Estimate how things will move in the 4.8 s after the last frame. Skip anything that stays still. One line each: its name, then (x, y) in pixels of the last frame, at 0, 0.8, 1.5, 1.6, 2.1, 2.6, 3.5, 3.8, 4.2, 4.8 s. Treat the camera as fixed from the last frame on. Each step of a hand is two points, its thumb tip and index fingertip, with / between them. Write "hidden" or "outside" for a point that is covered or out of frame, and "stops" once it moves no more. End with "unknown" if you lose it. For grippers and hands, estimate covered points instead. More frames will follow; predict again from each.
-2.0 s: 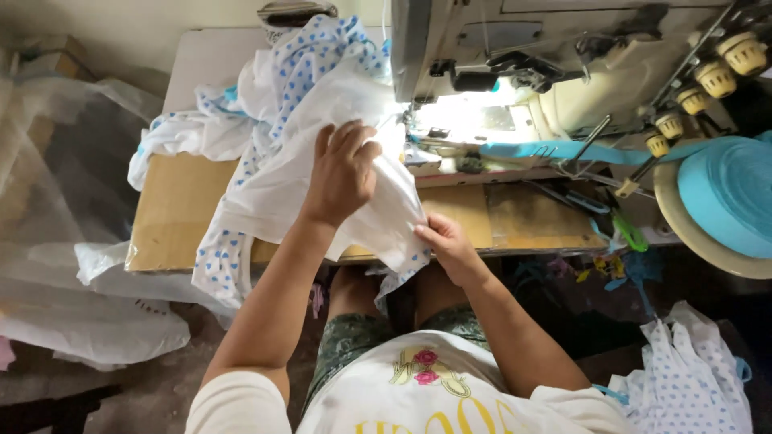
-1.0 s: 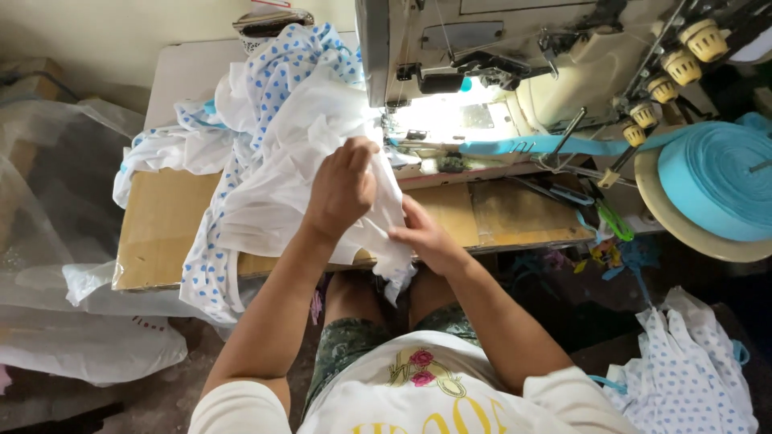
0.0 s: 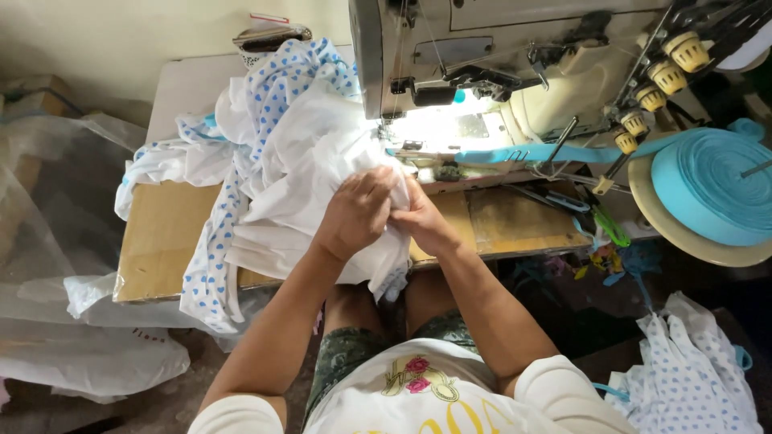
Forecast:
white garment with blue hearts: (332, 205) (331, 205) (352, 167) (354, 160) (368, 186) (369, 194) (363, 201) (354, 173) (339, 168) (341, 114)
left hand: (382, 195)/(395, 173) (390, 178)/(385, 150) (342, 165)/(326, 150) (348, 145)/(333, 126) (353, 266)/(363, 263) (359, 275)/(376, 268) (334, 245)/(345, 227) (335, 156)/(341, 140) (383, 198)/(376, 177) (344, 121)/(355, 103)
right hand: (383, 211)/(392, 165) (415, 228)/(416, 232) (407, 227)/(410, 240) (401, 218)/(408, 232) (407, 227)/(403, 221) (393, 210)/(389, 202) (412, 215)/(406, 223) (408, 195)/(405, 206) (408, 222)/(413, 194) (393, 186)/(385, 170)

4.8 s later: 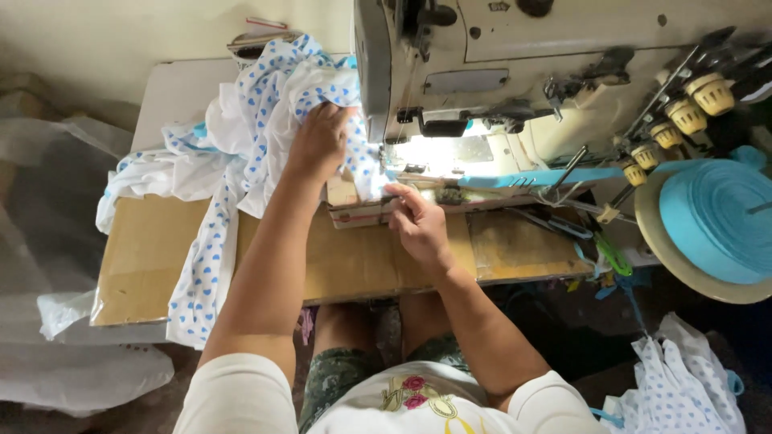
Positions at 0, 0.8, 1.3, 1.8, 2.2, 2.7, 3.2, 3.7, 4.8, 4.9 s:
white garment with blue hearts: (338, 127) (337, 241) (291, 265) (315, 223) (332, 226) (333, 228) (346, 224) (353, 207) (347, 230) (351, 228)
left hand: (340, 133)/(352, 114) (351, 241)/(354, 206) (336, 281)/(338, 257) (333, 224)/(340, 227) (368, 220)/(380, 193) (385, 224)/(385, 188) (388, 200)/(381, 176) (367, 181)/(366, 155) (330, 265)/(341, 258) (328, 250)/(339, 246)
right hand: (390, 205)/(383, 188) (385, 277)/(378, 270) (328, 248)/(301, 219) (350, 271)/(353, 260) (380, 231)/(389, 183) (373, 228)/(374, 185) (411, 242)/(411, 245) (398, 240)/(398, 240) (411, 249)/(413, 228) (412, 244)/(411, 224)

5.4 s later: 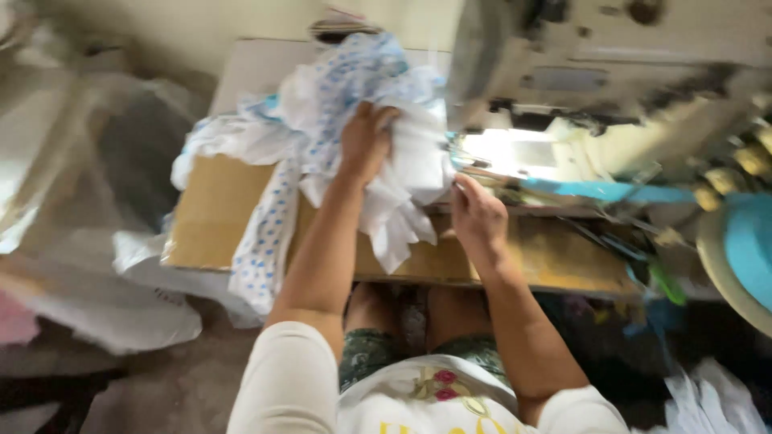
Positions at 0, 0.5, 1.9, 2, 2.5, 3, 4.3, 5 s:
white garment with blue hearts: (392, 163) (384, 117) stops
white garment with blue hearts: (265, 235) (257, 209) (294, 225) (322, 258) (328, 214) (324, 215) (399, 236) (424, 222)
left hand: (384, 131)/(394, 117) (255, 219)/(249, 201) (284, 231)/(282, 221) (312, 263)/(308, 249) (235, 205)/(229, 194) (278, 199)/(268, 173) (429, 169)/(437, 162) (430, 191)/(435, 181)
right hand: (456, 192)/(451, 179) (319, 191)/(319, 165) (346, 248)/(351, 203) (333, 243)/(350, 190) (384, 227)/(378, 189) (360, 246)/(358, 221) (441, 238)/(442, 243) (458, 243)/(459, 251)

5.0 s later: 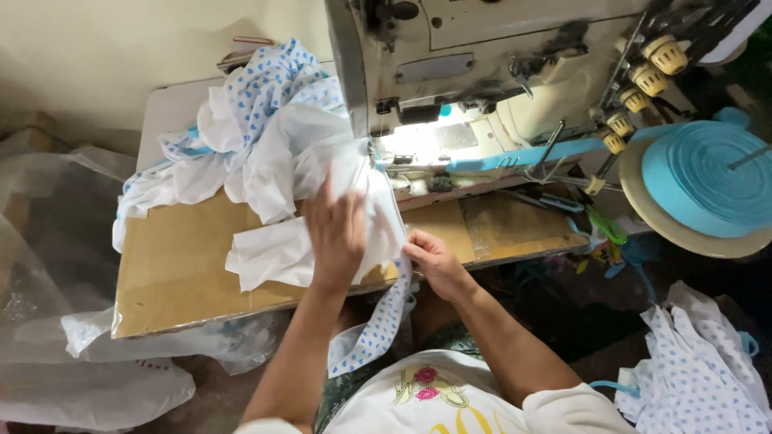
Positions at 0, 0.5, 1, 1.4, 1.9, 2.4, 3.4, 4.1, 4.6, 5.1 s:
white garment with blue hearts: (362, 235) (357, 189) (368, 210) (375, 230) (360, 232) (325, 177) (333, 225) (339, 264) (299, 235) (318, 220)
left hand: (358, 204)/(359, 193) (332, 162)/(327, 141) (383, 300)/(395, 284) (366, 291)/(385, 288) (328, 243)/(342, 246) (367, 189)/(361, 180) (341, 256)/(344, 245) (325, 299)/(329, 285) (297, 259)/(292, 278) (376, 216)/(376, 192)
right hand: (404, 245)/(406, 253) (390, 207)/(393, 210) (396, 250)/(397, 236) (481, 212)/(472, 210) (405, 227)/(401, 236) (403, 224)/(399, 208) (395, 223)/(379, 219) (347, 282)/(353, 265) (338, 290)/(338, 269) (371, 219)/(378, 174)

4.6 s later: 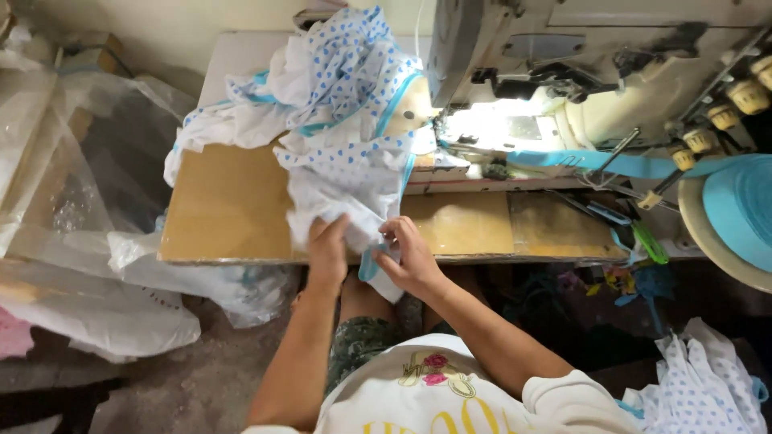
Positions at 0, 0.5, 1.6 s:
white garment with blue hearts: (350, 193) (373, 180) (398, 184)
left hand: (344, 215)/(335, 233) (431, 185)/(435, 162) (402, 114)/(406, 87)
right hand: (377, 252)/(380, 232) (423, 188)/(436, 147) (439, 201)/(438, 205)

